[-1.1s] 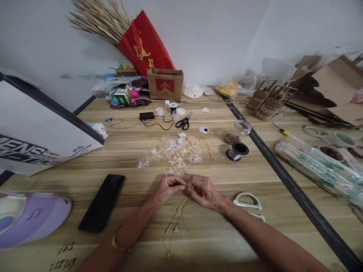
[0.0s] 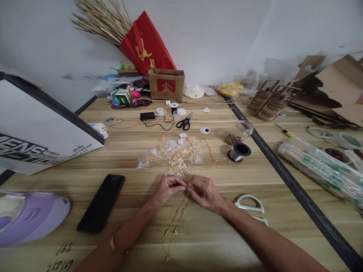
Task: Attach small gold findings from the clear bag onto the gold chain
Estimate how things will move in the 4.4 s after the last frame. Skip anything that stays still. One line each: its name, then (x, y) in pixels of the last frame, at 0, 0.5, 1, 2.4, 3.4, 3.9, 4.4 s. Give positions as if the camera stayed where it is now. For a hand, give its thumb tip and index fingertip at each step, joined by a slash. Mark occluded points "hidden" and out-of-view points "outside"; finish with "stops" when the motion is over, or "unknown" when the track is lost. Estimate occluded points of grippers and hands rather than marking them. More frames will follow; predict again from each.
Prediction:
gold chain with charms: (174, 224) (175, 225) (175, 224) (176, 225) (179, 216) stops
left hand: (188, 190)/(185, 188) (187, 188)/(185, 187) (186, 186)/(184, 185) (191, 181)/(190, 178) stops
right hand: (189, 190)/(189, 193) (190, 189)/(190, 193) (191, 189)/(191, 192) (199, 172)/(198, 171) (195, 181)/(194, 183) stops

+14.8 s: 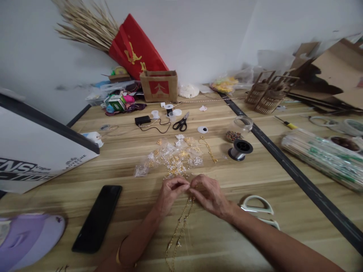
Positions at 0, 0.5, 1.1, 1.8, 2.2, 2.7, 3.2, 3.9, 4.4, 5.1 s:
left hand: (189, 187)/(190, 188) (189, 186)/(189, 185) (189, 185)/(189, 186) (184, 180)/(184, 182) (175, 173)/(175, 174) (176, 174)/(177, 175) (175, 180)/(179, 178) (174, 177)/(176, 175) (172, 175)/(176, 171) (171, 173)/(176, 172)
right hand: (192, 191)/(191, 189) (197, 183)/(195, 185) (193, 187)/(190, 188) (200, 177)/(200, 180) (200, 173)/(202, 176) (196, 178)/(196, 182) (198, 174)/(199, 178) stops

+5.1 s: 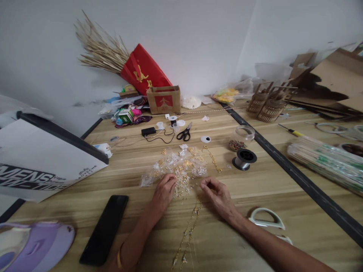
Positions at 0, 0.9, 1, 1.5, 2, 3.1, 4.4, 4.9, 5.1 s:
gold chain with charms: (186, 239) (189, 240) (189, 240) (188, 240) (188, 239) (189, 234) stops
left hand: (175, 182)/(181, 182) (184, 178)/(187, 181) (185, 179)/(188, 181) (187, 177)/(187, 182) (186, 179)/(187, 184) (189, 175)/(193, 177) unknown
right hand: (202, 184)/(203, 189) (203, 184)/(203, 189) (203, 184)/(203, 189) (203, 185)/(202, 189) (202, 184)/(203, 189) (201, 191)/(201, 196) stops

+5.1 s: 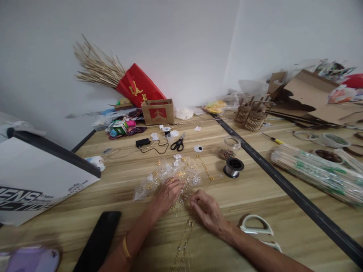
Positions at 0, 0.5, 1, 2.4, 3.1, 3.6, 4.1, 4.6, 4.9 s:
gold chain with charms: (183, 246) (182, 247) (183, 247) (180, 255) stops
left hand: (181, 189)/(187, 190) (178, 201)/(183, 203) (184, 182)/(186, 186) (184, 189)/(183, 193) (187, 185)/(187, 190) (188, 184)/(188, 189) (183, 193)/(184, 196) (181, 206)/(184, 208) (179, 202)/(182, 202)

